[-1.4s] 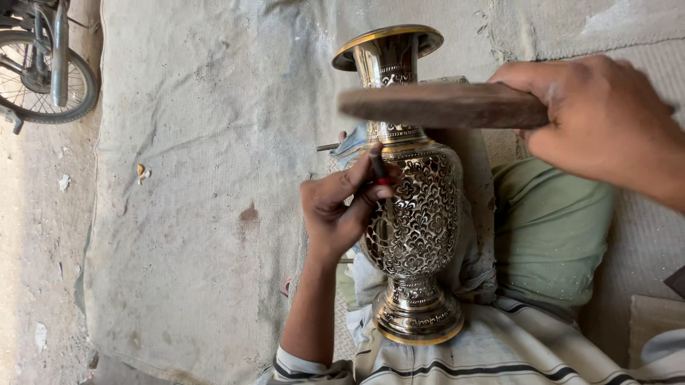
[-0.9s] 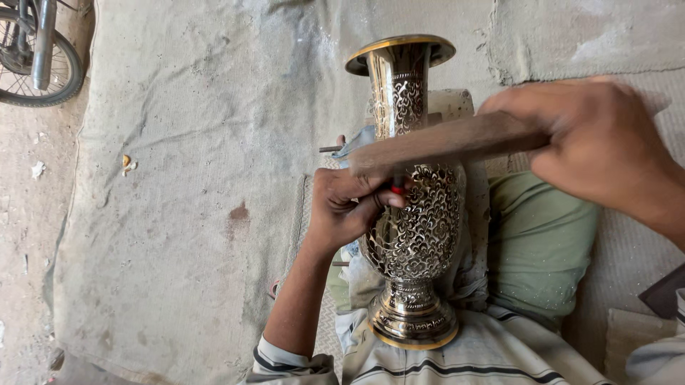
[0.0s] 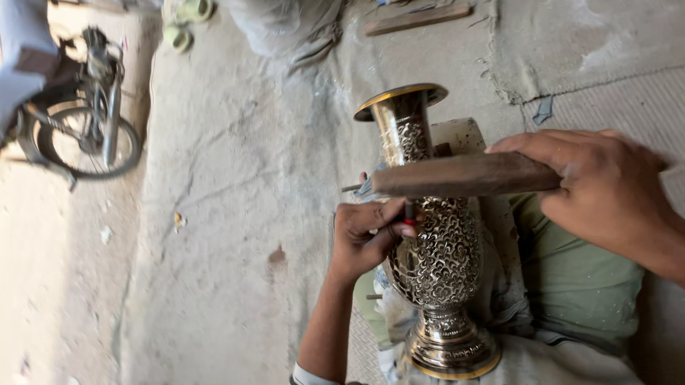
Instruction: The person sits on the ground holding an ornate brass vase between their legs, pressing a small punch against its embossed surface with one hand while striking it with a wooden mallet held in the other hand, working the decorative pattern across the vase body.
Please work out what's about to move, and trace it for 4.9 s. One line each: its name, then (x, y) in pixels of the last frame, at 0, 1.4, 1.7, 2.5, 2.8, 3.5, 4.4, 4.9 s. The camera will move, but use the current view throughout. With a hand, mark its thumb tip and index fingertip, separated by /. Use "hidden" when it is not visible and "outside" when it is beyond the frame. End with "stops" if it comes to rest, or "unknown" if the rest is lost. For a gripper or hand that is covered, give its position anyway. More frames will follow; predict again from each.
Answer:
flat wooden mallet stick: (519, 172) (572, 184) (558, 129) (544, 168) (539, 188) (522, 174) (539, 185) (558, 173)
small metal punch with red band: (410, 219) (408, 219) (407, 211) (406, 205) (410, 211) (409, 212) (408, 213) (414, 209)
left hand: (415, 232)/(413, 202) (411, 224)/(415, 209) (413, 220)/(408, 189) (408, 215)/(408, 183) (412, 221)/(416, 185) (412, 219)/(418, 192) (411, 216)/(416, 209) (413, 214)/(421, 204)
right hand: (524, 187)/(502, 156) (562, 194)/(543, 157) (541, 170)/(535, 137) (560, 189)/(527, 153) (544, 196)/(518, 160) (523, 176)/(504, 155) (538, 192)/(528, 167) (560, 193)/(547, 159)

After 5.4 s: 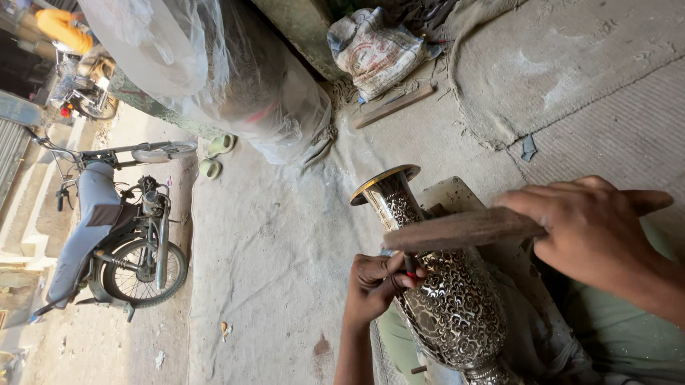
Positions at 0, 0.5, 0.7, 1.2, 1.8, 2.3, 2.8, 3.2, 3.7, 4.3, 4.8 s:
flat wooden mallet stick: (527, 221) (516, 212) (519, 201) (522, 215) (505, 209) (509, 196) (511, 229) (515, 224) (520, 227) (519, 220) (504, 210)
small metal punch with red band: (411, 272) (410, 269) (410, 265) (409, 260) (411, 262) (412, 263) (411, 267) (412, 266) (412, 263) (413, 259) (414, 256)
left hand: (409, 268)/(416, 273) (412, 274)/(417, 261) (415, 272)/(414, 253) (414, 273)/(410, 246) (413, 269)/(414, 253) (413, 272)/(414, 245) (414, 275)/(413, 247) (411, 271)/(414, 249) (410, 267)/(415, 257) (411, 265)/(417, 253) (416, 265)/(418, 238)
right hand: (531, 228)/(496, 198) (513, 224)/(505, 205) (519, 209)/(502, 193) (544, 227)/(505, 207) (504, 224)/(493, 205) (503, 227)/(487, 205) (517, 235)/(497, 218) (523, 236)/(511, 215) (525, 240)/(507, 211) (521, 228)/(509, 209) (511, 214)/(497, 208)

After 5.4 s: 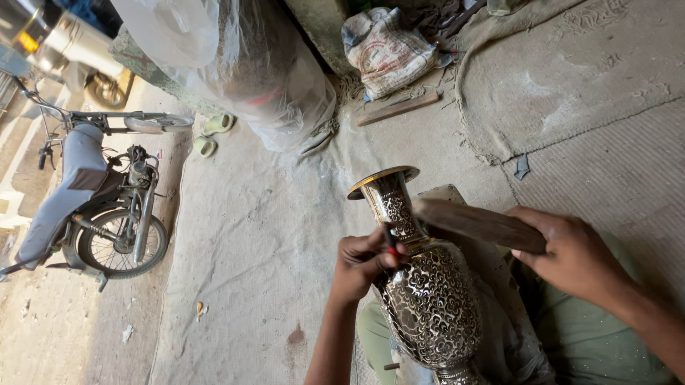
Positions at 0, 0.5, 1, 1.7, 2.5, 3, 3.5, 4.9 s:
flat wooden mallet stick: (512, 232) outside (548, 240) (497, 221) (506, 226) (505, 224) (515, 204) (495, 210)
small metal punch with red band: (391, 247) (349, 228) (405, 246) (406, 247) (408, 246) (407, 246) (409, 245) (410, 238)
left hand: (394, 256)/(396, 236) (353, 235)/(351, 206) (405, 256)/(410, 229) (404, 256)/(410, 234) (405, 256)/(413, 228) (403, 255)/(412, 237) (405, 253)/(415, 235) (408, 249)/(416, 223)
right hand: (524, 254)/(514, 237) (647, 218)/outside (516, 278)/(525, 227) (500, 233)/(490, 220) (501, 237)/(497, 217) (516, 243)/(499, 225) (506, 235)/(500, 219) (494, 231)/(482, 210)

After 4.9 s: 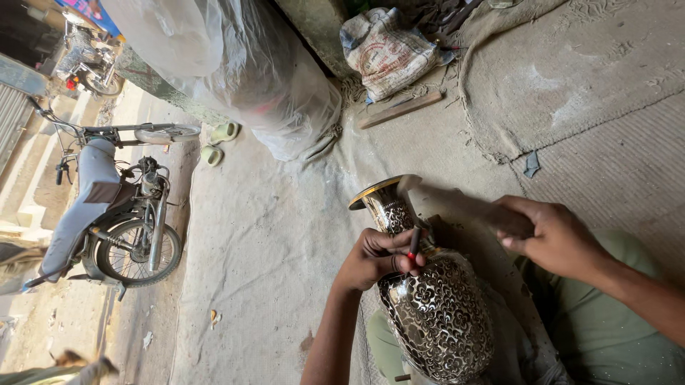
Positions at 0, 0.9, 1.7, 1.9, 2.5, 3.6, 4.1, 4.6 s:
flat wooden mallet stick: (501, 218) (514, 203) (501, 225) (508, 222) (506, 219) (391, 237) (381, 247) (416, 235)
small metal punch with red band: (412, 251) (412, 253) (414, 251) (416, 248) (404, 239) (380, 304) (382, 299) (387, 300)
left hand: (410, 263)/(419, 236) (407, 263)/(419, 236) (408, 260)/(420, 237) (411, 259)/(421, 235) (403, 247)/(407, 227) (395, 306)/(363, 285) (396, 304)/(366, 283) (395, 302)/(374, 280)
right hand: (501, 240)/(487, 218) (502, 241)/(497, 218) (513, 243)/(500, 222) (523, 241)/(506, 223) (512, 238)/(502, 223) (402, 229)/(366, 230) (406, 240)/(378, 232) (421, 233)/(407, 239)

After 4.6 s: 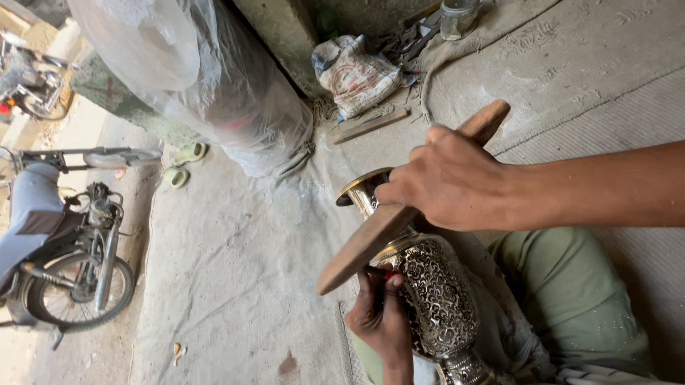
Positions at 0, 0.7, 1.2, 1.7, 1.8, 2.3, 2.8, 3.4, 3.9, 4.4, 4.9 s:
flat wooden mallet stick: (413, 199) (391, 207) (393, 206) (370, 192) (394, 200) (390, 172) (410, 198) (434, 198) (461, 86) (415, 156) (397, 181)
small metal punch with red band: (384, 274) (384, 272) (383, 271) (377, 269) (380, 272) (382, 268) (385, 268) (385, 265) (353, 265) (381, 258) (380, 259)
left hand: (392, 275)/(371, 256) (394, 273)/(370, 252) (392, 274)/(372, 253) (387, 273)/(370, 256) (388, 272)/(376, 259) (390, 275)/(365, 249) (389, 271)/(378, 252) (392, 269)/(379, 251) (366, 270)/(339, 250) (390, 262)/(362, 240) (392, 263)/(367, 245)
right hand: (418, 197)/(405, 204) (418, 196)/(392, 199) (424, 197)/(401, 196) (396, 193)/(369, 188) (398, 193)/(380, 200) (419, 186)/(382, 172) (443, 187)/(404, 186) (464, 185)/(432, 193) (485, 122)/(459, 91) (442, 162)/(399, 141) (439, 179)/(394, 179)

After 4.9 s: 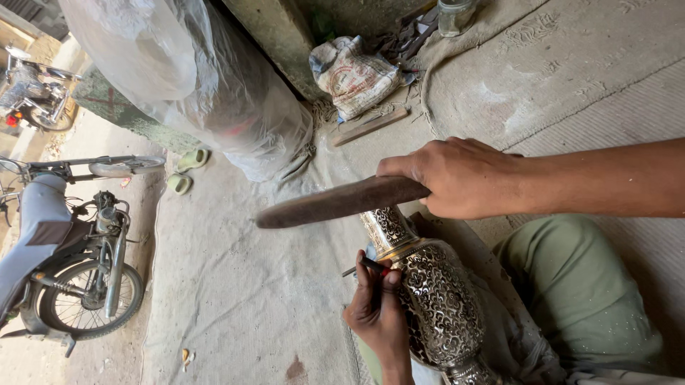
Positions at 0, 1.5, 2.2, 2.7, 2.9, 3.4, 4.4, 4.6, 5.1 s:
flat wooden mallet stick: (394, 190) (423, 193) (462, 188) (429, 170) (433, 186) (425, 128) (433, 183) stops
small metal punch with red band: (380, 268) (383, 269) (383, 264) (387, 259) (387, 261) (386, 250) (381, 256) (388, 251) (388, 250)
left hand: (392, 273)/(366, 254) (393, 273)/(370, 251) (394, 271)/(372, 247) (397, 265)/(377, 241) (399, 268)/(375, 243) (399, 256)/(379, 234) (389, 266)/(368, 243) (398, 256)/(375, 232) (398, 257)/(392, 245)
right hand: (437, 187)/(391, 188) (444, 195)/(423, 189) (463, 181)/(444, 186) (457, 194)/(439, 186) (464, 192)/(444, 189) (448, 167)/(426, 146) (462, 176)/(427, 180) (463, 174)/(429, 183) (462, 181)/(435, 179)

